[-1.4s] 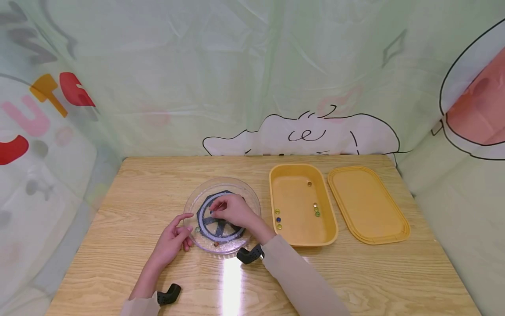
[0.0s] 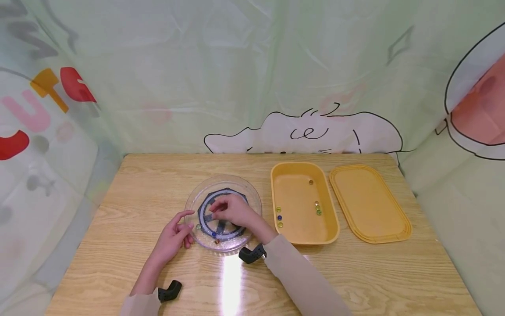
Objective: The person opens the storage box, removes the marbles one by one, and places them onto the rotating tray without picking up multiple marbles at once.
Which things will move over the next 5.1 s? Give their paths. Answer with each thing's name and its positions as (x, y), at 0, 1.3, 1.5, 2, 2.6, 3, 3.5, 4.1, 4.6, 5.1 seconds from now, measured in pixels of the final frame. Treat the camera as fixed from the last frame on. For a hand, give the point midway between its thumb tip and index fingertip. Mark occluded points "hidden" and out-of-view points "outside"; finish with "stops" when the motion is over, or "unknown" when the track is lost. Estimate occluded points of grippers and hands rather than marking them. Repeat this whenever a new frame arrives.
right hand: (224, 213) (248, 192) (259, 189) (280, 188) (289, 199) (292, 210) (292, 215) (293, 211) (295, 204) (291, 203)

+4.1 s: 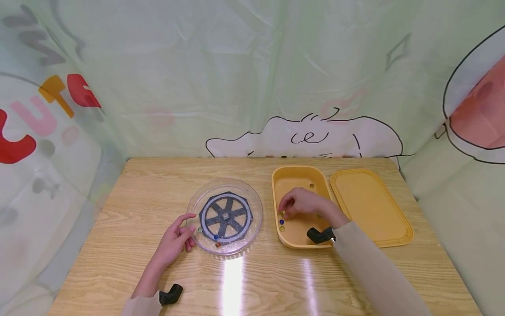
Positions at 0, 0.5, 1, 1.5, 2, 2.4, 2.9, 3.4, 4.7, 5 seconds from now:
yellow glass marble: (282, 212) (284, 206) (281, 205) (268, 210) (252, 212) (233, 217) (217, 223) (209, 216) (195, 226) (195, 226)
right hand: (294, 214) (295, 207) (291, 206) (279, 211) (262, 213) (243, 219) (228, 223) (219, 217) (217, 214) (216, 213)

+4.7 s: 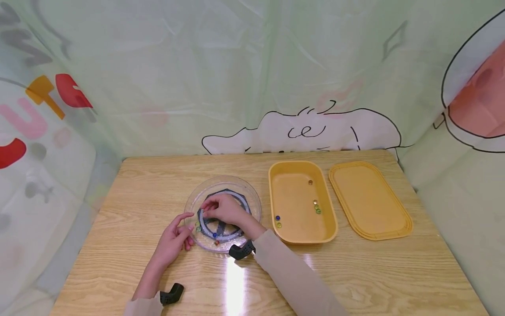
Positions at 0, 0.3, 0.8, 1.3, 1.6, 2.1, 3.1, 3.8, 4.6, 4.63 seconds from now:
right hand: (215, 212) (214, 211) (216, 209) (227, 199) (241, 191) (268, 187) (288, 211) (291, 219) stops

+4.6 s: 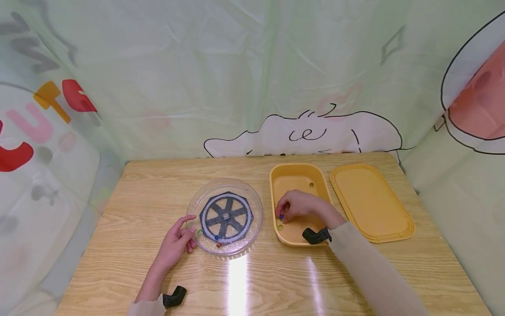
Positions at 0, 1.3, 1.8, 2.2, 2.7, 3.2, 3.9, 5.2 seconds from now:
blue marble: (282, 217) (275, 204) (261, 204) (247, 205) (232, 209) (218, 208) (209, 206) (193, 222)
right hand: (292, 219) (285, 205) (272, 205) (259, 206) (243, 210) (230, 210) (220, 207) (220, 209)

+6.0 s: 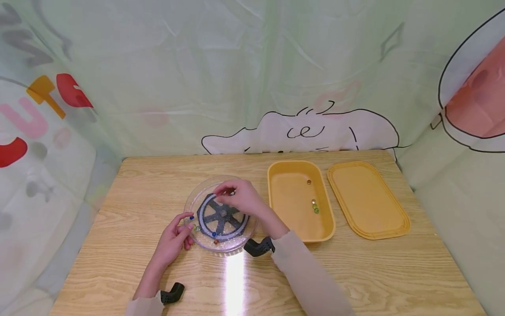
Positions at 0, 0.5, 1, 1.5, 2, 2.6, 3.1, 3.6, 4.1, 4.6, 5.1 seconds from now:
right hand: (228, 196) (243, 191) (268, 187) (279, 189) (285, 200) (288, 212) (292, 225) stops

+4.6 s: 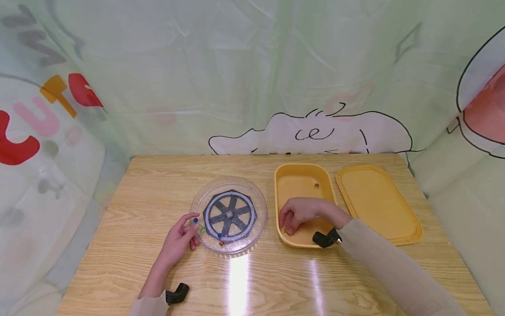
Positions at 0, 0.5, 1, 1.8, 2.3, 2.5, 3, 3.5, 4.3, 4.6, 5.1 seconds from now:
yellow glass marble: (283, 229) (283, 228) (283, 227) (285, 217) (283, 218) (282, 220) (273, 215) (257, 213) (231, 205) (225, 201) (216, 202)
right hand: (297, 231) (296, 231) (296, 229) (296, 218) (294, 219) (293, 221) (284, 216) (268, 212) (240, 206) (235, 201) (227, 201)

